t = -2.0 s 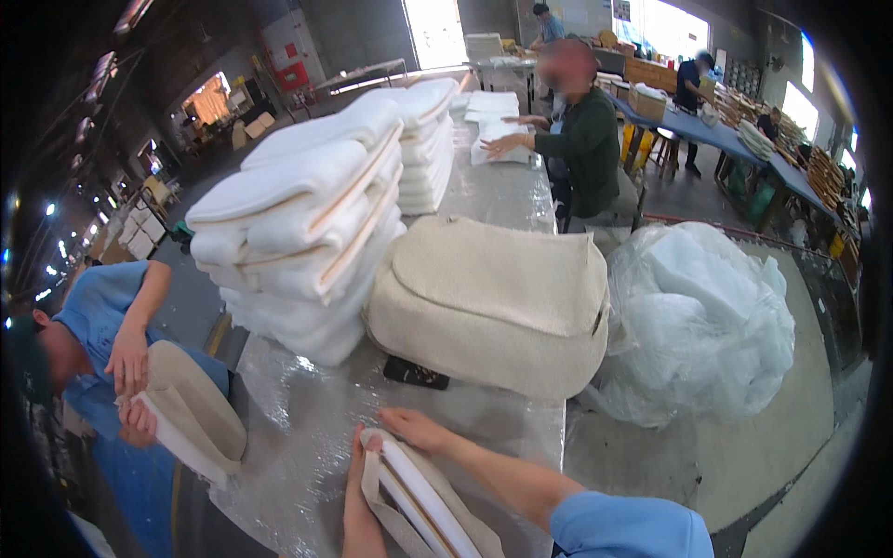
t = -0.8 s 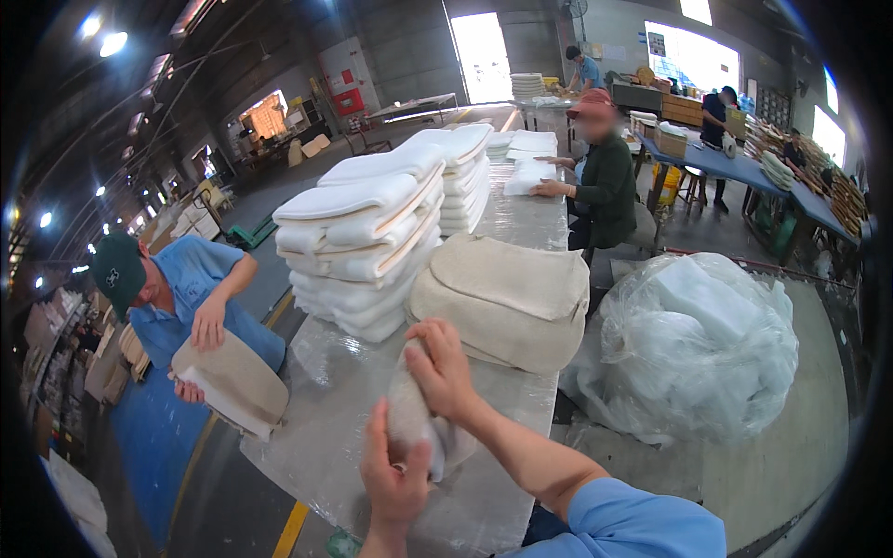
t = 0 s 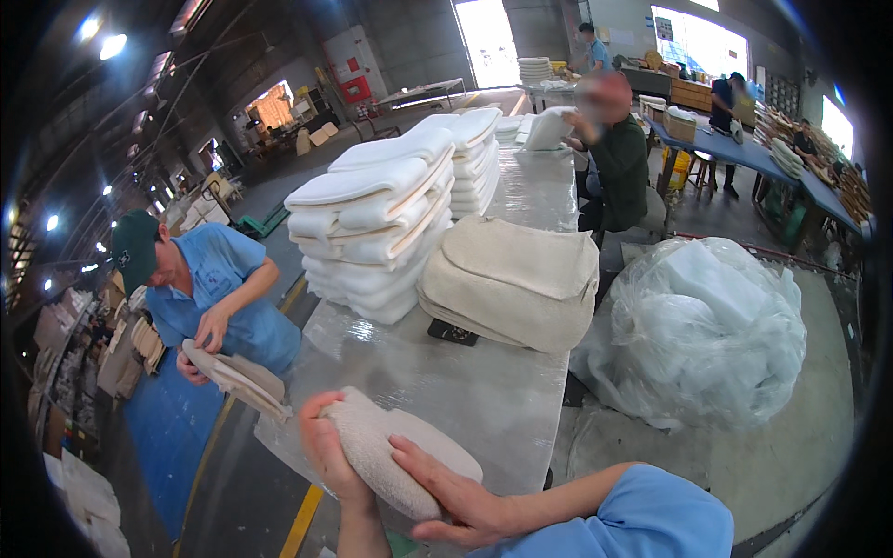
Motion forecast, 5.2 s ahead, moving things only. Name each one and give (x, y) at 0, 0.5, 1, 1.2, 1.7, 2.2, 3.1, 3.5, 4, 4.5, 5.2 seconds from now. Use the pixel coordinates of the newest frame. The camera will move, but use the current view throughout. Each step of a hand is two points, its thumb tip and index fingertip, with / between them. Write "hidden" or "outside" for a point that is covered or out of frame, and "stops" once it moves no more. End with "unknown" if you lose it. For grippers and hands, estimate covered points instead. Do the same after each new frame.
foam-padded panel in beige fabric cover: (398, 451) (430, 474) (437, 490) (435, 495) (434, 492) (411, 506) (432, 491) (450, 459) (437, 442) (479, 443) (467, 450)
left hand: (322, 425)/(338, 400) (379, 444)/(373, 398) (391, 469)/(389, 415) (385, 466)/(395, 427) (384, 446)/(410, 427) (355, 450)/(371, 449) (328, 514)/(333, 512) (398, 522)/(388, 512) (430, 551)/(392, 536) (489, 471)/(453, 441) (422, 388)/(414, 370)
right hand: (415, 525)/(396, 449) (426, 430)/(393, 389) (439, 446)/(406, 403) (429, 430)/(397, 397) (424, 428)/(392, 400) (416, 448)/(403, 408) (481, 440)/(482, 433) (491, 387)/(494, 374) (455, 335)/(452, 346) (462, 361)/(447, 369) (437, 385)/(431, 375)

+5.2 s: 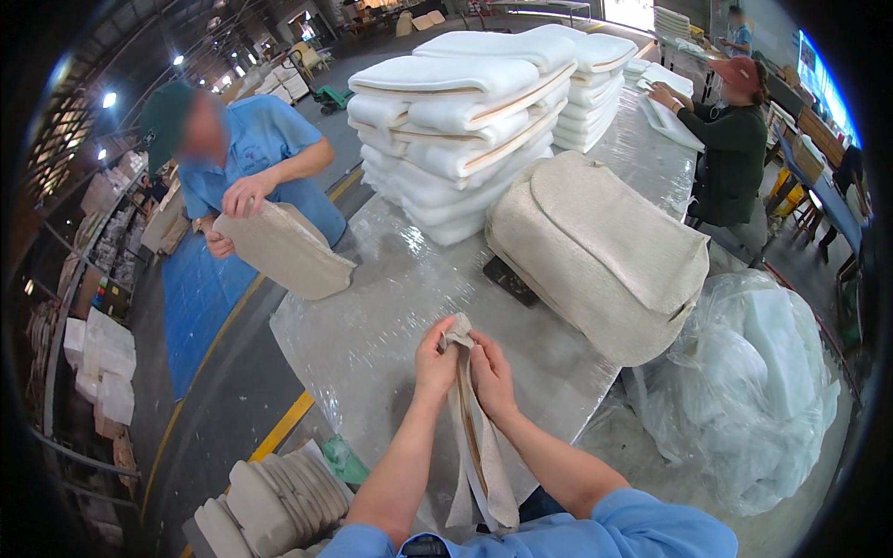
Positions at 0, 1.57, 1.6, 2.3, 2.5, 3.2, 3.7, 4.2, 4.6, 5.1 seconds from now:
foam-padded panel in beige fabric cover: (474, 432) (456, 410) (456, 410) (451, 400) (446, 402) (428, 405) (419, 400) (414, 423) (466, 398) (469, 408)
left hand: (453, 343)/(452, 317) (432, 353)/(436, 342) (431, 354)/(436, 344) (433, 346)/(434, 344) (427, 343)/(430, 349) (401, 369)/(404, 362) (381, 369)/(387, 362) (329, 364)/(329, 359) (348, 394)/(352, 379) (346, 409)/(356, 402)
right hand: (470, 350)/(469, 332) (446, 318)/(431, 332) (446, 322)/(433, 334) (451, 321)/(444, 344) (455, 319)/(438, 339) (462, 437)/(443, 453) (460, 437)/(443, 454) (505, 450)/(487, 458) (593, 360)/(555, 390) (592, 354)/(571, 371)

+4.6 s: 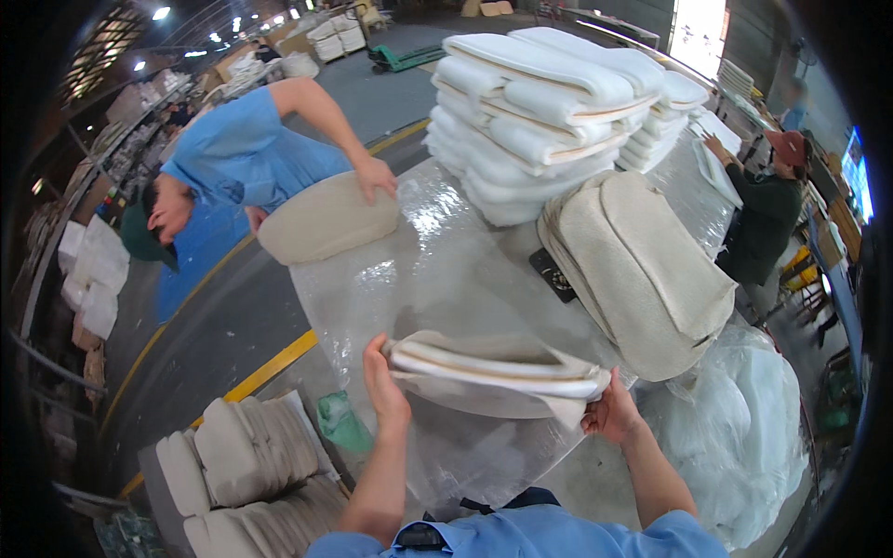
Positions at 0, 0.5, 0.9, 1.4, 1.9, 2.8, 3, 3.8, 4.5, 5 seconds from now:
foam-padded panel in beige fabric cover: (495, 377) (495, 387) (484, 404) (498, 408) (516, 413) (495, 420) (490, 422) (495, 407) (496, 409) (493, 402)
left hand: (374, 350)/(379, 335) (366, 366)/(377, 360) (369, 439)/(374, 422) (453, 499)/(444, 482) (490, 505)/(481, 457) (504, 332)/(498, 310) (497, 312)/(496, 310) (494, 315)/(489, 315) (491, 310)/(489, 308) (512, 281)/(520, 305)
right hand: (617, 366)/(573, 387) (617, 360)/(590, 373) (587, 322)/(566, 316) (539, 300)/(533, 293) (551, 322)/(547, 296) (521, 299)/(521, 296) (513, 303)/(515, 298) (506, 312)/(506, 309) (492, 319)/(489, 310) (494, 325)/(491, 319)

